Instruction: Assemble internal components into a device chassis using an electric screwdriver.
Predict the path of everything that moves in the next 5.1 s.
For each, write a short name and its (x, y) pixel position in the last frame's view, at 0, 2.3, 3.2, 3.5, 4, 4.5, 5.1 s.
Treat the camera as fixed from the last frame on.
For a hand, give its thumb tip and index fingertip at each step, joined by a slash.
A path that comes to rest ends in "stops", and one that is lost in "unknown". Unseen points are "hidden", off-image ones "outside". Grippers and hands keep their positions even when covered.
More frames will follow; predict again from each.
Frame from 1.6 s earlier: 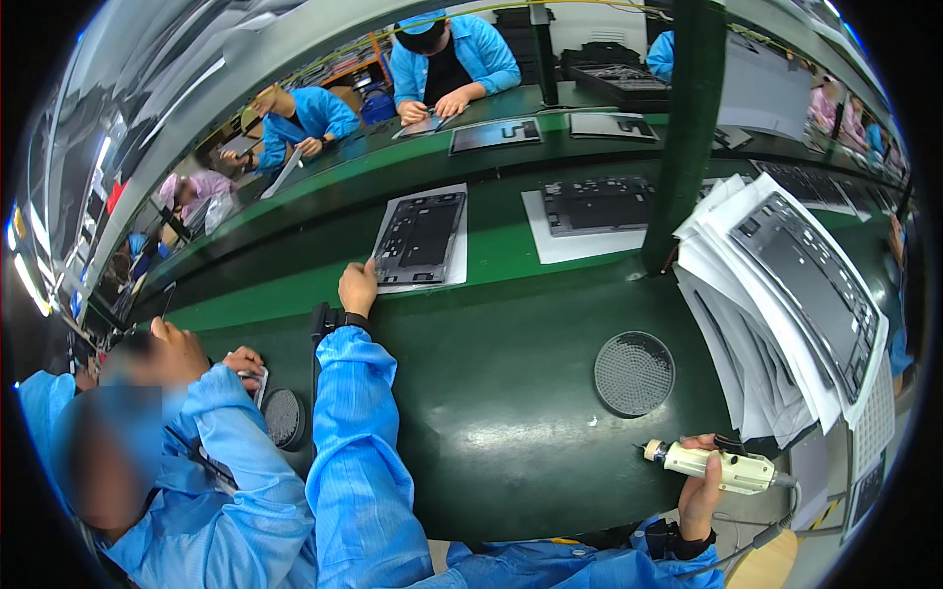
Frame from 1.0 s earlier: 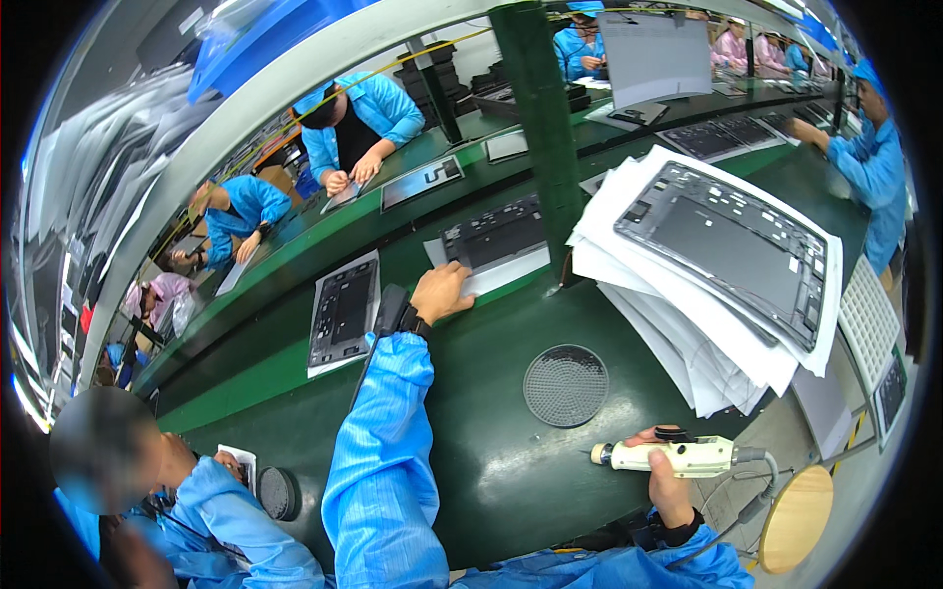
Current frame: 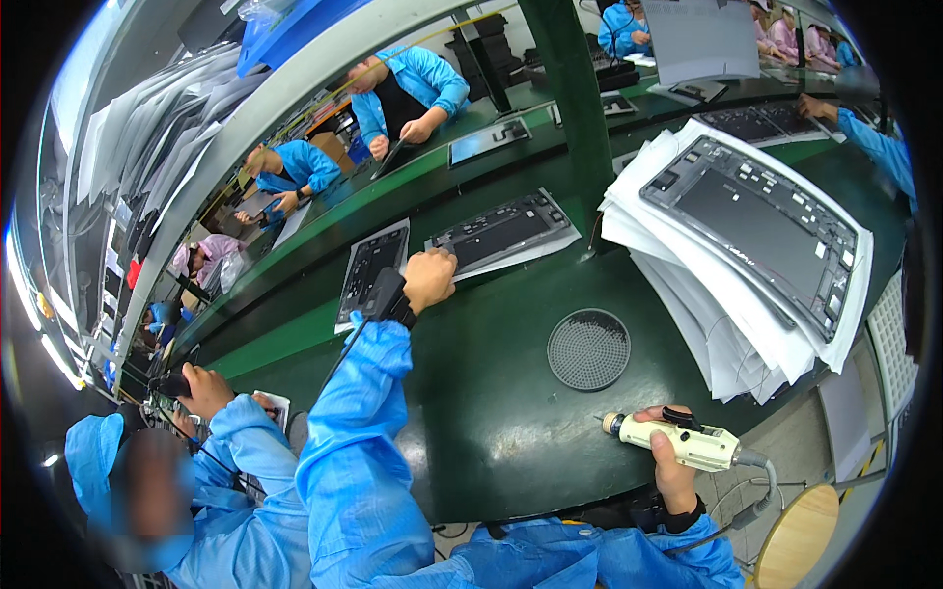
cream electric screwdriver: (678, 440) (635, 242) (604, 275) (591, 287) (586, 291) (542, 315) (425, 343)
tablet chassis on white sheet: (498, 236) (498, 425) (478, 413) (476, 403) (488, 400) (422, 409) (398, 431)
left hand: (450, 286)/(445, 271) (625, 567)/(637, 554) (440, 382)/(436, 371) (456, 405)/(449, 386) (454, 405)/(450, 387) (461, 403)/(456, 393) (453, 407)/(450, 397)
right hand: (652, 434)/(657, 410) (561, 244)/(574, 231) (603, 243)/(566, 245) (573, 282)/(560, 281) (568, 289)/(555, 291) (554, 286)/(515, 273) (413, 344)/(415, 342)

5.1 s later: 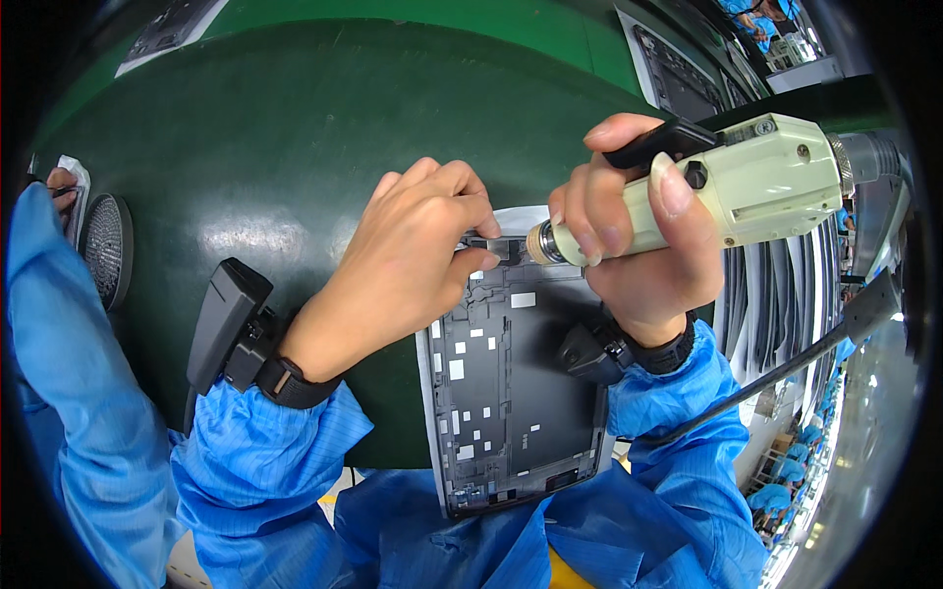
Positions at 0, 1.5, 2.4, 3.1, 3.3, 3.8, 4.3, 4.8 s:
cream electric screwdriver: (715, 199) (773, 279) (678, 160) (677, 173) (674, 179) (668, 156) (793, 267) (778, 255)
tablet chassis on white sheet: (516, 375) (598, 379) (538, 380) (563, 388) (543, 393) (550, 406) (565, 374) (568, 366)
left hand: (476, 259)/(482, 240) (493, 293)/(503, 280) (492, 315)/(502, 300) (493, 308)/(500, 267) (456, 252)/(469, 228) (442, 262)/(466, 246) (434, 264)/(478, 254) (430, 264)/(475, 254)
right hand: (665, 163)/(576, 127) (790, 263)/(748, 194) (774, 207)/(574, 99) (768, 230)/(540, 104) (766, 236)/(553, 97) (748, 196)/(630, 76) (819, 318)/(787, 203) (819, 286)/(772, 201)

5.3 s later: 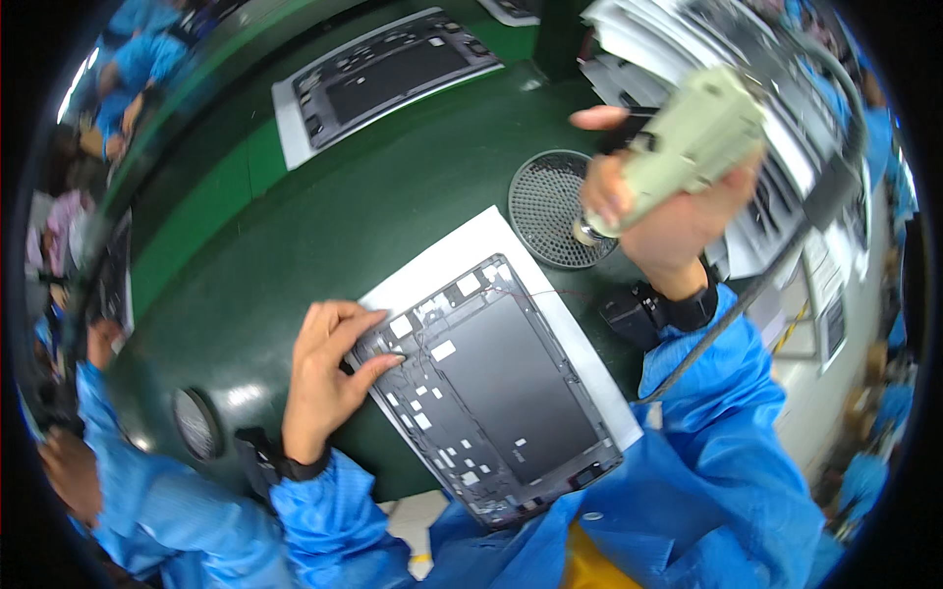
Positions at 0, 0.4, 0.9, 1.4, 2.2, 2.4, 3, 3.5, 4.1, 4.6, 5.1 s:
cream electric screwdriver: (678, 150) (421, 279) (386, 245) (370, 277) (710, 207) (706, 217) (711, 198) (724, 203) (721, 193) (712, 192) (725, 168)
tablet chassis on white sheet: (486, 390) (476, 417) (474, 419) (459, 437) (187, 296) (140, 173) (169, 218) (155, 209) stops
tablet chassis on white sheet: (390, 74) (390, 74) (390, 74) (390, 74) (390, 74) (390, 74) (390, 74) (298, 124) (317, 104) (323, 200) (464, 401)
left hand: (395, 360)/(378, 315) (400, 370)/(379, 328) (407, 364)/(380, 325) (386, 430)/(365, 441) (174, 360)/(182, 344) (122, 246)/(130, 231) (145, 280)/(145, 282) (238, 205)/(213, 235) (227, 193)/(231, 196) (244, 310)/(253, 301) (382, 510)/(402, 500)
right hand: (769, 153)/(585, 114) (663, 193)/(301, 264) (525, 155)/(305, 277) (473, 255)/(322, 286) (800, 206)/(643, 142) (797, 213)/(643, 168) (779, 206)/(637, 182) (787, 200)/(646, 173) (783, 209)/(655, 160) (777, 205)/(642, 156) (788, 182)/(673, 124)

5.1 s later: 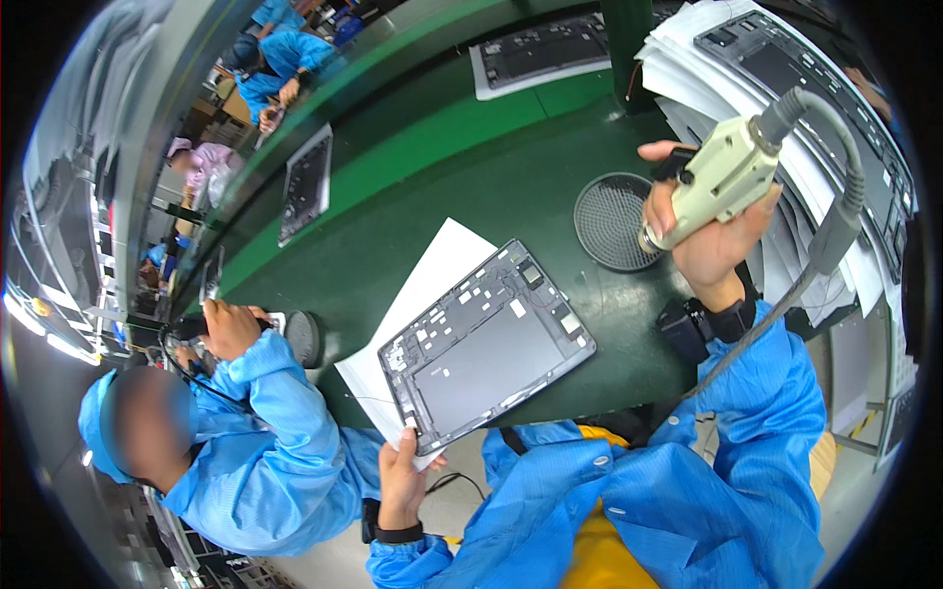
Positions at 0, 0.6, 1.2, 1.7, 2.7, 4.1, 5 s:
cream electric screwdriver: (715, 180) (712, 171) (707, 173) (722, 180) (670, 158) (553, 144) (549, 121)
tablet chassis on white sheet: (483, 348) (504, 365) (510, 351) (474, 336) (529, 332) (527, 355) (516, 339)
left hand: (406, 429)/(427, 431) (414, 436)/(423, 468) (471, 292)/(451, 269) (425, 281)/(410, 281) (501, 271)/(498, 260) (506, 285)/(505, 269) (509, 277)/(506, 264)
right hand: (789, 192)/(665, 142) (783, 182)/(650, 136) (771, 179)/(661, 130) (790, 197)/(681, 133) (738, 151)/(610, 149) (630, 90)/(490, 128) (653, 89)/(480, 126)

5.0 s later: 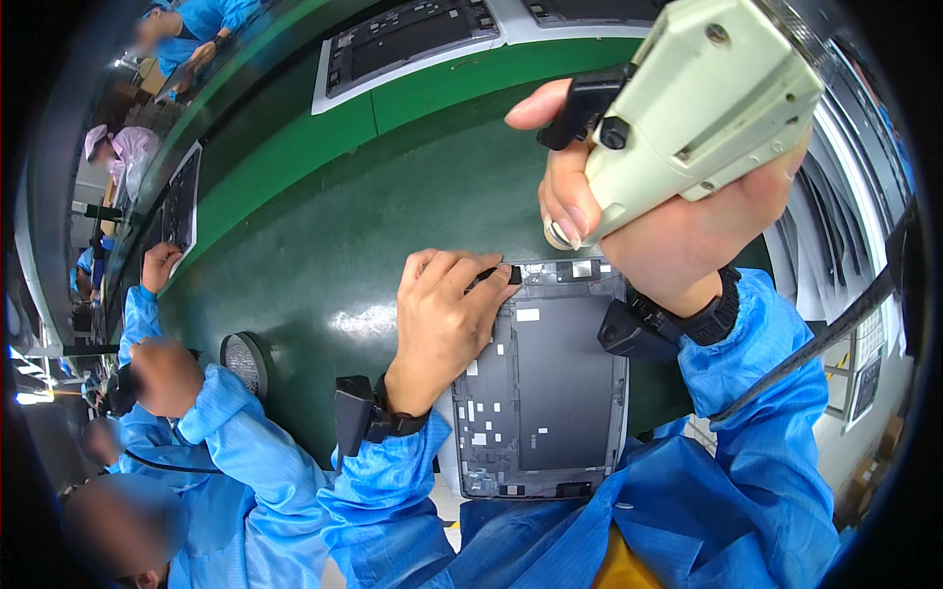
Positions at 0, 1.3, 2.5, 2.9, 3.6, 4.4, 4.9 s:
cream electric screwdriver: (685, 118) (666, 133) (622, 168) (602, 178) (792, 164) (756, 144) (660, 125)
left hand: (507, 287)/(504, 272) (510, 300)/(515, 282) (537, 322)/(535, 277) (536, 335)/(542, 292) (475, 283)/(462, 262) (466, 289)/(460, 261) (478, 305)/(468, 257)
right hand: (838, 144)/(528, 87) (804, 131)/(518, 113) (791, 164)/(500, 147) (789, 182)/(499, 196) (861, 202)/(728, 100) (830, 169)/(699, 92) (848, 117)/(492, 78)

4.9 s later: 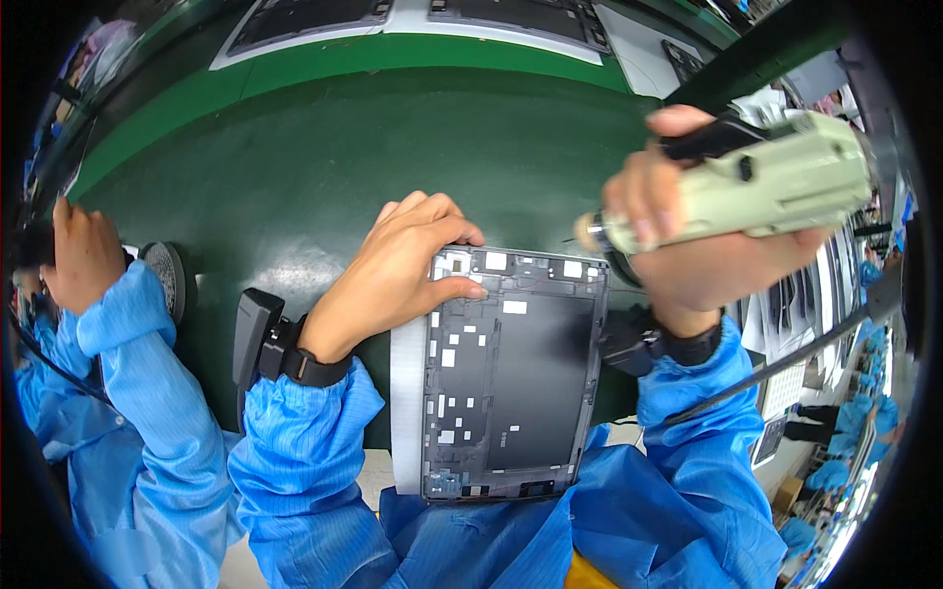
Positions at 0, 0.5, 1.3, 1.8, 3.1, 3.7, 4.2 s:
cream electric screwdriver: (744, 184) (604, 156) (705, 154) (705, 283) hidden hidden (708, 338)
tablet chassis on white sheet: (510, 375) (504, 384) (505, 370) (488, 375) (430, 309) stops
tablet chassis on white sheet: (302, 22) (302, 22) (302, 22) (302, 22) (302, 22) (253, 79) (256, 82)
tablet chassis on white sheet: (516, 18) (516, 18) (516, 18) (516, 18) (516, 18) (516, 18) (435, 56)
left hand: (472, 293)/(474, 243) (485, 292)/(479, 239) (376, 427)/(349, 438) (388, 438)/(393, 438) (343, 277)/(322, 269) (281, 105)/(281, 103) (294, 107)/(291, 95)
right hand: (838, 215)/(650, 100) (735, 174)/(500, 131) (807, 197)/(596, 80) (689, 328)/(722, 284) (459, 124)/(459, 114) (435, 150)/(433, 127) (294, 68)/(298, 78)

